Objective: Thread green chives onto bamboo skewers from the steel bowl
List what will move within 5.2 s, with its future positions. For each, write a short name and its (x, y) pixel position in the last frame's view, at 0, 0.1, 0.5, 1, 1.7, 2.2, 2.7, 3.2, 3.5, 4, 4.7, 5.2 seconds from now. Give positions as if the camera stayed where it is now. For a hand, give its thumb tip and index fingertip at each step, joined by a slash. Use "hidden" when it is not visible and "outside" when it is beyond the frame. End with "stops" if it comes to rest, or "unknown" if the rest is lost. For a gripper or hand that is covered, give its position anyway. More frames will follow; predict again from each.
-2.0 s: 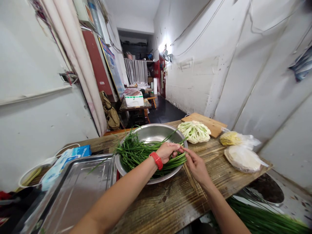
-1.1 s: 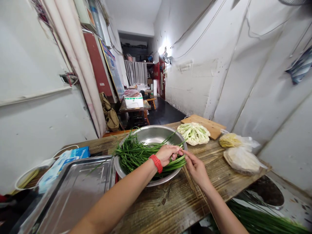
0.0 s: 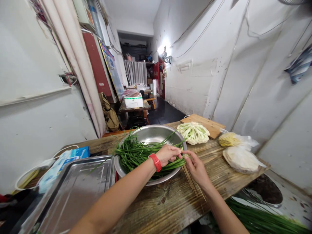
left hand: (183, 151)/(182, 156) (184, 153)/(182, 159) (178, 149)/(180, 151) (177, 147)/(177, 147) (178, 145)/(180, 144) (182, 146)/(182, 148) (181, 146)/(181, 149) (182, 146)/(182, 149) (182, 147)/(182, 149) stops

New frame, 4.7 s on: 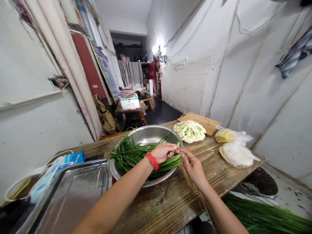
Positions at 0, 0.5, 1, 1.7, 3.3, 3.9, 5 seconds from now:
steel bowl: (147, 155) (147, 155) (147, 155) (147, 155) (138, 204) stops
bamboo skewer threaded with green chives: (173, 161) (173, 161) (173, 161) (172, 159) (177, 193) (179, 222) (173, 188)
left hand: (179, 147)/(179, 149) (179, 146)/(180, 148) (178, 145)/(178, 148) (177, 146)/(176, 151) (157, 196)/(163, 188) (164, 147)/(162, 151) (177, 163)/(177, 161)
right hand: (183, 156)/(178, 150) (183, 155)/(179, 150) (183, 155)/(179, 150) (182, 156)/(178, 150) (193, 182)/(192, 190) (199, 232)/(189, 216) (185, 176)/(180, 169)

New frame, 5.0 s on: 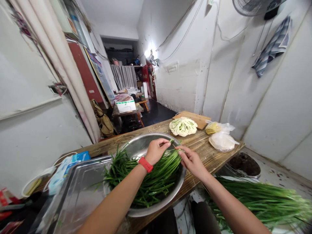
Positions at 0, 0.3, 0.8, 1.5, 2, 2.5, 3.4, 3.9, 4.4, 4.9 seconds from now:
bamboo skewer threaded with green chives: (171, 162) (172, 162) (172, 163) (173, 165) (172, 173) (175, 183) (174, 166) stops
left hand: (172, 145)/(172, 145) (174, 147)/(176, 147) (174, 147)/(176, 148) (175, 152)/(177, 154) (174, 160)/(177, 159) (174, 155)/(174, 156) (178, 150)/(180, 148) (180, 151)/(182, 152) (180, 152)/(182, 150) (179, 150)/(182, 152)
right hand: (178, 153)/(175, 150) (180, 152)/(175, 150) (180, 155)/(174, 151) (181, 157)/(176, 155) (184, 169)/(179, 161) (189, 184)/(185, 174) (185, 158)/(182, 154) stops

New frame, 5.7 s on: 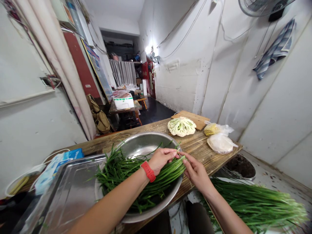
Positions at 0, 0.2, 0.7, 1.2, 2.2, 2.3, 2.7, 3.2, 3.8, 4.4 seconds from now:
bamboo skewer threaded with green chives: (173, 168) (173, 169) (173, 170) (174, 179) (172, 167) (173, 167) (173, 168) (172, 169) stops
left hand: (178, 152)/(181, 155) (179, 154)/(181, 155) (180, 160)/(180, 167) (176, 163)/(176, 162) (177, 153)/(180, 154) (177, 154)/(180, 154) stops
right hand: (183, 161)/(178, 154) (183, 161)/(178, 154) (183, 162)/(180, 153) (187, 178)/(185, 170) (182, 158)/(179, 154) (183, 159)/(179, 154) (182, 160)/(179, 155) stops

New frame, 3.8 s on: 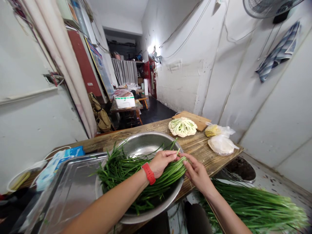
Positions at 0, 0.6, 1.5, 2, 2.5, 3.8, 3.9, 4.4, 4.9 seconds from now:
bamboo skewer threaded with green chives: (173, 170) (174, 170) (175, 170) (174, 178) (176, 177) (171, 166) (169, 165) (171, 168) (174, 169)
green chive stalk with pale end: hidden hidden hidden hidden hidden (161, 117) (159, 111) (166, 153) (170, 157)
left hand: (179, 156)/(182, 155) (180, 156)/(182, 156) (180, 158)/(184, 162) (174, 155)/(177, 155) (173, 151)/(173, 153) (157, 108)/(158, 107) (151, 92)/(153, 93) (171, 152)/(176, 149) (176, 154)/(179, 159)
right hand: (184, 162)/(179, 156) (184, 163)/(179, 156) (184, 162)/(183, 155) (189, 175)/(187, 166) (187, 174)/(183, 171) (183, 161)/(178, 158) (181, 161)/(177, 157) (185, 163)/(179, 160) (185, 164)/(179, 160)

